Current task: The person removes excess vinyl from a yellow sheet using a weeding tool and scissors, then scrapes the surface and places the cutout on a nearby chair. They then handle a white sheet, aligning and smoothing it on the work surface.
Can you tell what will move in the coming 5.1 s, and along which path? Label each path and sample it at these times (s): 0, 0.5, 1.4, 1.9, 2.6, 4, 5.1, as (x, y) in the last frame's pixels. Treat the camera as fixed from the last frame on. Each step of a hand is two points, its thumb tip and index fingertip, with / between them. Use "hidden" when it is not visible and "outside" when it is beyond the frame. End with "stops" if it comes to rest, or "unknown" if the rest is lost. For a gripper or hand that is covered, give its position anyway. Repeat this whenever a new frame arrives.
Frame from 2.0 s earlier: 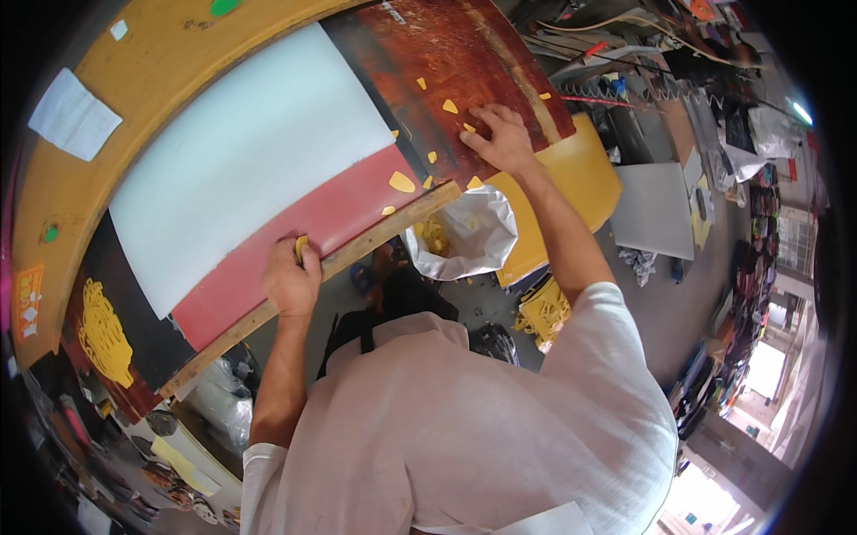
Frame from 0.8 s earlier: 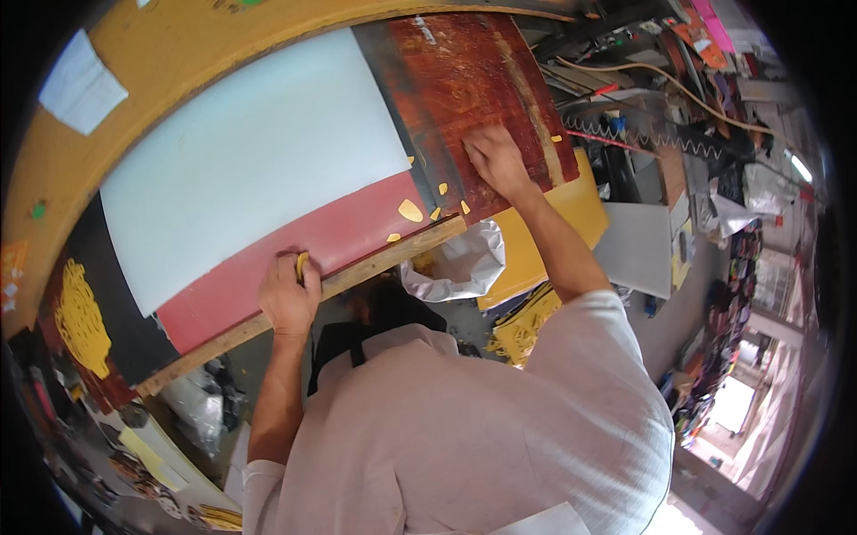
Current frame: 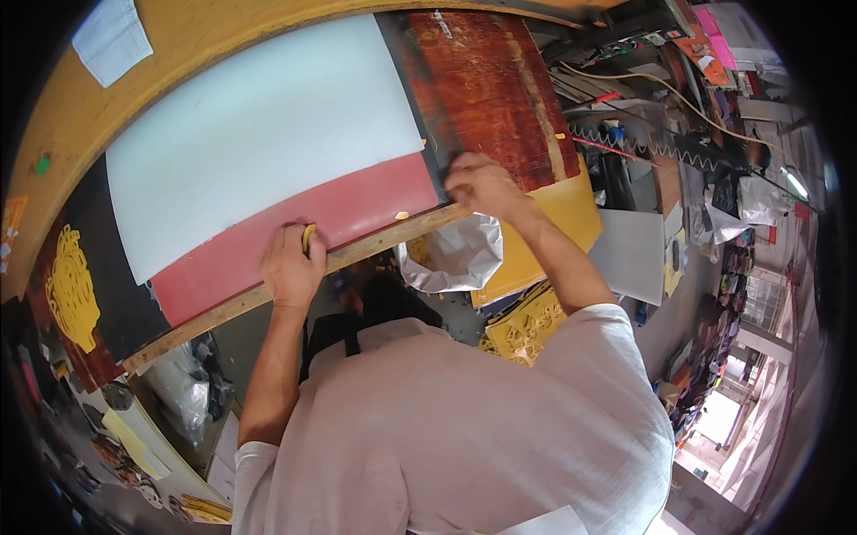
left hand: (312, 234)/(305, 232) (312, 233)/(306, 231) (311, 232)/(305, 231) (312, 234)/(305, 233) (311, 235)/(304, 234) (305, 248)/(300, 228) (312, 241)/(257, 226)
right hand: (458, 190)/(452, 183) (492, 195)/(494, 193) (401, 211)/(415, 205) (444, 157)/(447, 146) (454, 176)/(453, 175) (477, 218)/(474, 216) (379, 235)/(374, 225)

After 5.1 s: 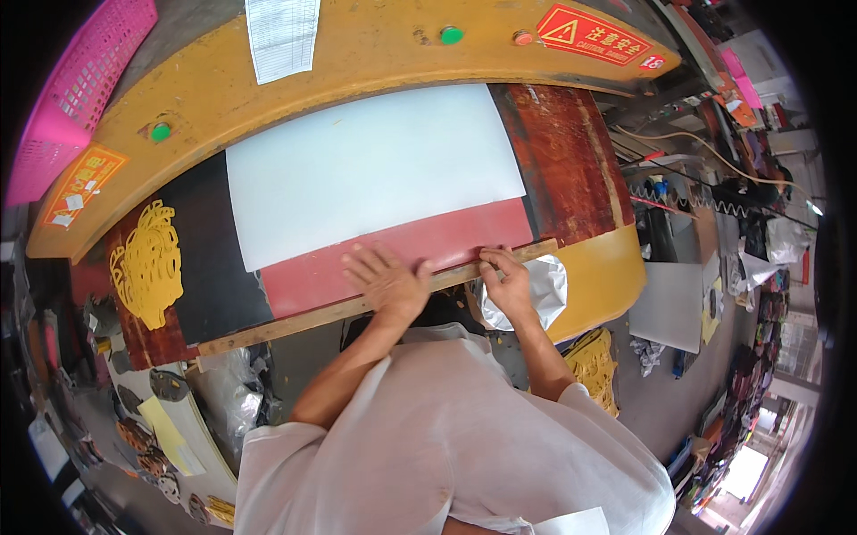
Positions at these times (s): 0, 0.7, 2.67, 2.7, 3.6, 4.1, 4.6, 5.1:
left hand: (424, 263)/(372, 244) (419, 271)/(410, 251) (350, 289)/(327, 262) (325, 287)/(299, 262) (227, 309)/(202, 303) (280, 272)/(252, 256) (282, 279)/(253, 261) (260, 271)/(237, 261)
right hand: (485, 263)/(481, 255) (506, 240)/(507, 225) (479, 250)/(472, 255) (479, 251)/(472, 256) (327, 304)/(318, 294) (303, 202)/(308, 168) (572, 192)/(588, 202) (512, 175)/(517, 176)

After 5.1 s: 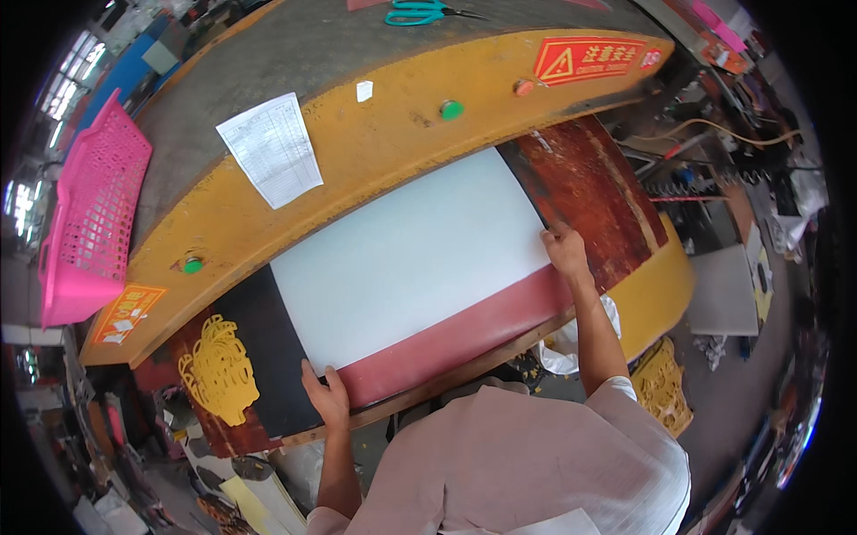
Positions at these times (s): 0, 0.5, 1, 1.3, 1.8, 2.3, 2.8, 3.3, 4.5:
white plastic board: (408, 261) (410, 261) (397, 273) (395, 270) (399, 268) (400, 271) (399, 289) (421, 305) (402, 317)
left hand: (328, 368)/(305, 360) (297, 338)/(304, 351) (285, 355)/(292, 354) (295, 350)/(300, 349) (354, 358)/(343, 352) (422, 365)/(420, 377) (431, 406)/(431, 401) (429, 431)/(425, 420) (305, 408)/(296, 407)
right hand: (544, 233)/(549, 230) (528, 238)/(543, 233) (512, 268)/(522, 274) (498, 274)/(510, 287) (483, 285)/(497, 298) (482, 288)/(495, 300) (518, 299)/(523, 308) (529, 167)/(538, 152) (581, 274)/(586, 267)

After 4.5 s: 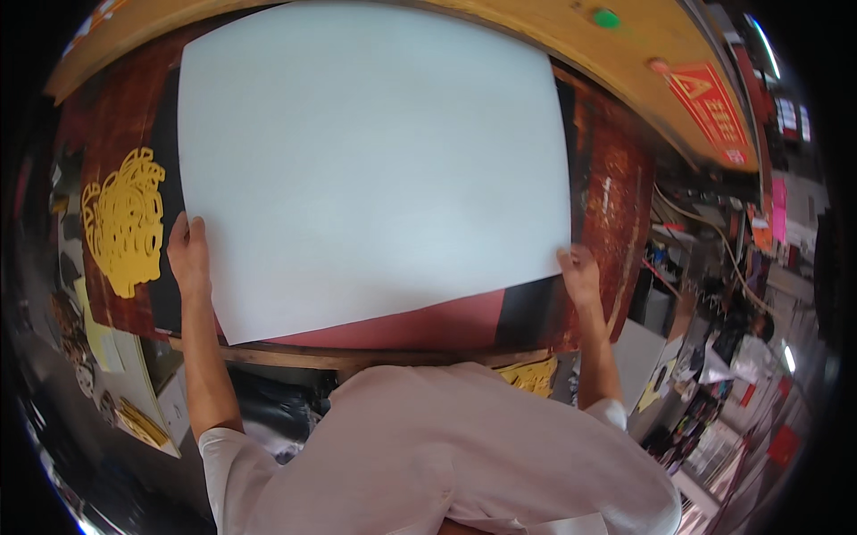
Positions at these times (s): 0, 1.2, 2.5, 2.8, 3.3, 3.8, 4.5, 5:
white plastic board: (372, 163) (382, 172) (398, 160) (386, 164) (386, 181) (455, 192) (455, 188) (446, 192)
left hand: (194, 219)/(185, 215) (198, 184)/(184, 188) (214, 242)/(198, 235) (212, 241)/(197, 250) (163, 241)/(165, 247) (106, 182)/(130, 196) (110, 173)/(130, 193) (112, 178)/(129, 197)
right hand: (562, 248)/(566, 246) (543, 286)/(544, 295) (551, 275)/(553, 277) (546, 281)/(543, 292) (581, 299)/(567, 305) (488, 300)/(482, 285) (517, 192)/(532, 189) (538, 214)/(553, 218)

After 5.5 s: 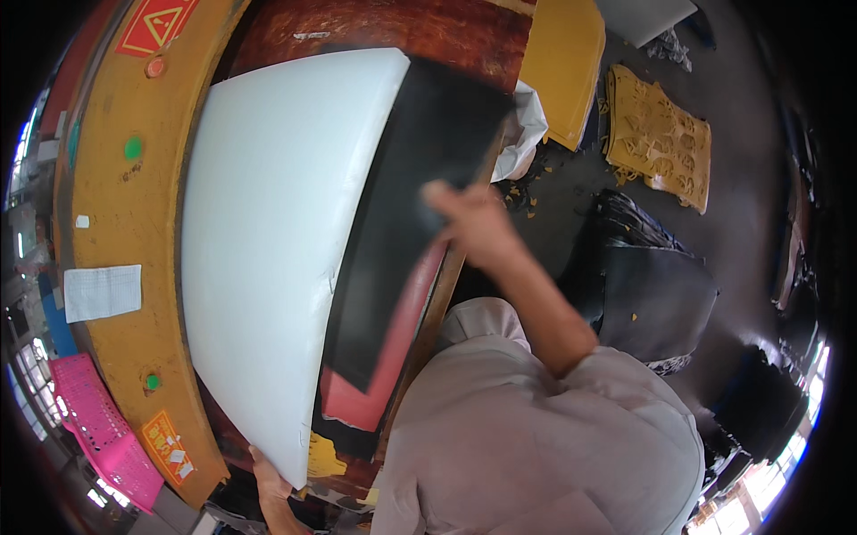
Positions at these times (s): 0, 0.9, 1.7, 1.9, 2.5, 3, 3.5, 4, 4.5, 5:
white plastic board: (274, 234) (296, 248) (296, 248) (296, 248) (296, 248) (281, 278) (302, 251) (319, 257) (326, 263) (315, 252)
red sheet strip: (395, 341) (395, 341) (395, 341) (395, 341) (395, 341) (395, 341) (395, 341) (395, 341) (379, 344) (569, 219)
black flexible sheet: (408, 201) (695, 163) (668, 344) (692, 340) hidden hidden hidden hidden hidden hidden
left hand: (251, 443)/(274, 431) (251, 434)/(269, 451) (369, 263)/(340, 239) (364, 263)/(336, 240) (355, 368)/(332, 367) (331, 397)/(333, 396) (333, 391)/(334, 396) (309, 418)/(328, 405) (278, 423)/(301, 407) (274, 415)/(295, 402)

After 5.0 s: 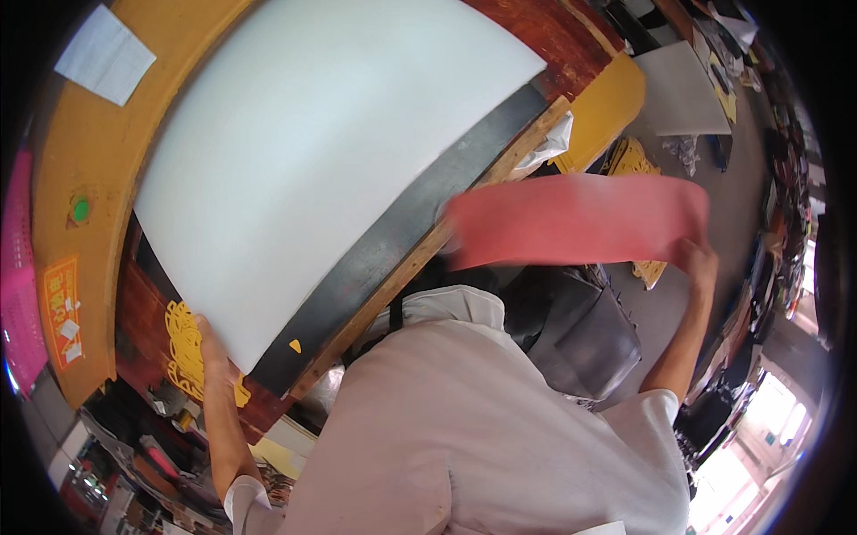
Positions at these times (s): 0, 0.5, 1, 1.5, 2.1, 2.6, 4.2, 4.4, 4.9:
white plastic board: (315, 154) (337, 127) (337, 127) (271, 73) (251, 89) (248, 97) (256, 82) stops
red sheet strip: (583, 218) (643, 309) (567, 349) (594, 297) hidden hidden hidden hidden hidden
triangular yellow offcut: (295, 346) (295, 346) (295, 346) (295, 346) hidden hidden (268, 256) (338, 117) (372, 91)
left hand: (199, 314)/(224, 308) (72, 357)/(83, 307) (364, 196)/(330, 168) (206, 278)/(197, 287) (222, 242)/(220, 270) (233, 264)/(236, 280) (275, 267)/(282, 274) (341, 126)/(346, 140) (349, 120)/(356, 139)
right hand: (684, 240)/(681, 236) (632, 318)/(629, 320) (611, 403)/(607, 401) (569, 123)/(566, 114) outside outside outside (362, 45)/(352, 52) (373, 83)/(373, 93)

